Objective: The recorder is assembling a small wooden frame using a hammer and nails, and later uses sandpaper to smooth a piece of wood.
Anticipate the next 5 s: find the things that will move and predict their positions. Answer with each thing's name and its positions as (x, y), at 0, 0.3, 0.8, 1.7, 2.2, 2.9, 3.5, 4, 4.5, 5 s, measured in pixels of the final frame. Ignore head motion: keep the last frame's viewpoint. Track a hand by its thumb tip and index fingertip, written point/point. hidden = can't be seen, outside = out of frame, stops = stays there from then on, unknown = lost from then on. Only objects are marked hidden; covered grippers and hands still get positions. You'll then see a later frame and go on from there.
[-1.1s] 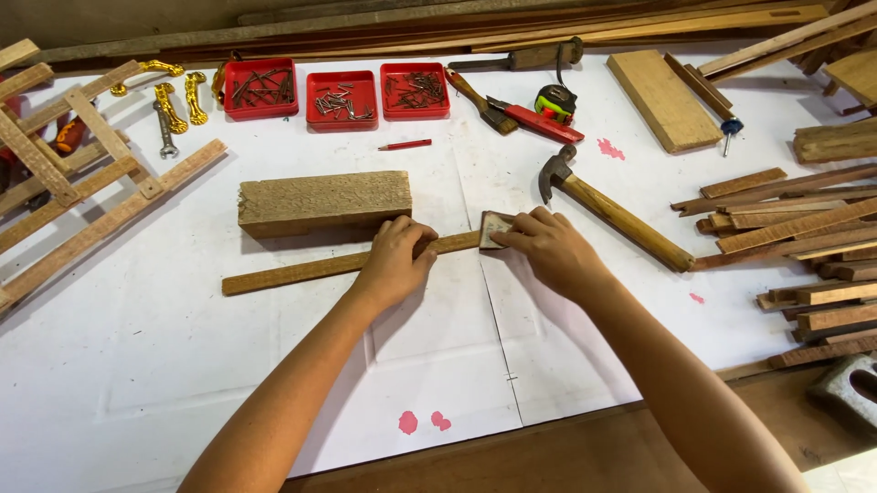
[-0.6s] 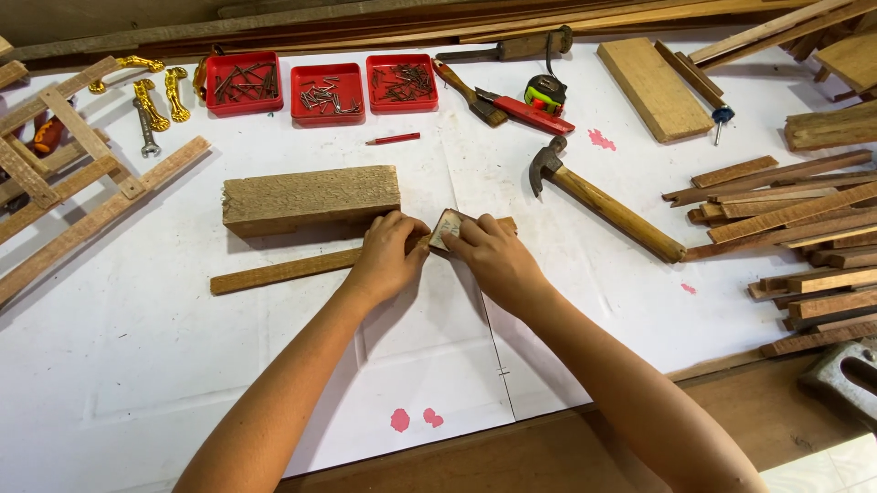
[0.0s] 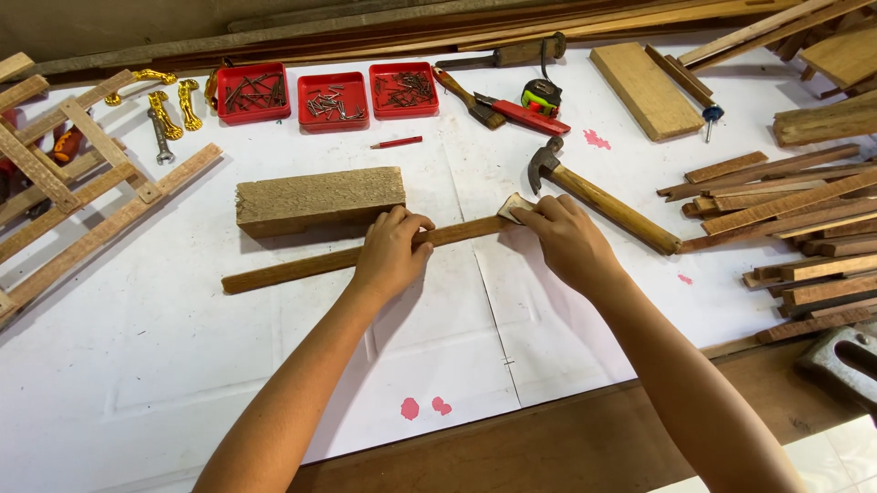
thin wooden strip: (373, 253) (388, 253) (388, 258) (386, 257) (385, 257) (390, 259) (416, 257) (408, 259) (411, 262) (419, 258)
folded piece of sandpaper: (515, 210) (504, 211) (472, 241) (519, 228) (460, 236) (384, 250) (341, 260) (348, 261) (292, 273) (375, 258)
left hand: (432, 247)/(428, 231) (456, 262)/(448, 248) (452, 259)/(449, 242) (452, 256)/(449, 242) (437, 262)/(433, 243) (362, 273)/(360, 255) (327, 280)/(323, 265) (281, 300)/(276, 280) stops
right hand: (537, 227)/(514, 212) (528, 231)/(506, 212) (492, 265)/(469, 244) (534, 250)/(514, 232) (482, 260)/(457, 239) (402, 273)/(381, 257) (356, 288)/(336, 269) (363, 288)/(341, 270) (308, 301)/(280, 280) (395, 285)/(367, 267)

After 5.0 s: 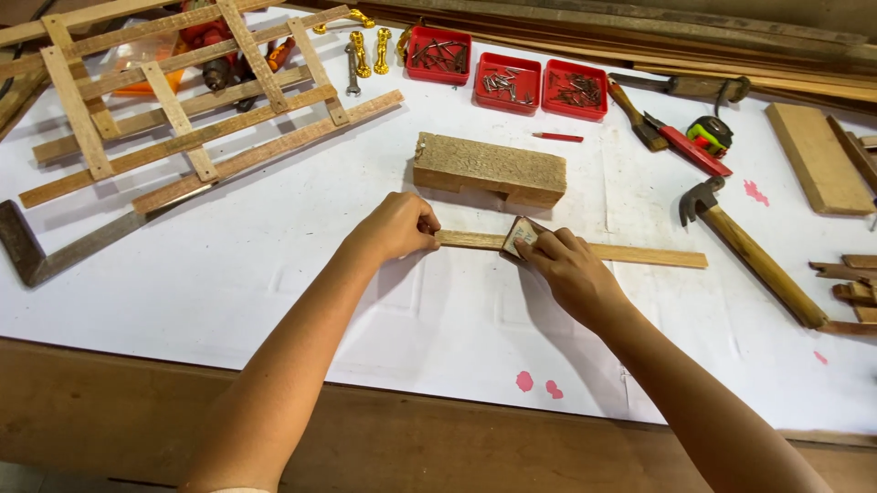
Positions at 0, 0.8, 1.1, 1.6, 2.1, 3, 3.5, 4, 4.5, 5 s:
thin wooden strip: (565, 249) (568, 246) (568, 246) (568, 246) (568, 246) (568, 246) (571, 251) (464, 181) (408, 160) (402, 162)
folded piece of sandpaper: (522, 237) (632, 192) (641, 177) (633, 178) stops
thick rough wooden block: (489, 170) (489, 170) (489, 170) (491, 174) (487, 137) (472, 116) stops
left hand: (436, 248)/(433, 231) (612, 190)/(623, 188) (622, 181)/(629, 182) (586, 186)/(585, 158) (469, 161)/(473, 124) (536, 193)/(543, 160) (540, 260)/(537, 250) (433, 186)/(433, 178) (382, 172)/(381, 161) (378, 175)/(382, 163)
right hand: (540, 266)/(520, 242) (669, 206)/(652, 188) (657, 189)/(652, 175) (593, 198)/(605, 149) (520, 161)/(524, 108) (562, 194)/(562, 157) (604, 266)/(592, 246) (493, 189)/(483, 175) (434, 166)/(426, 153) (430, 170)/(423, 155)

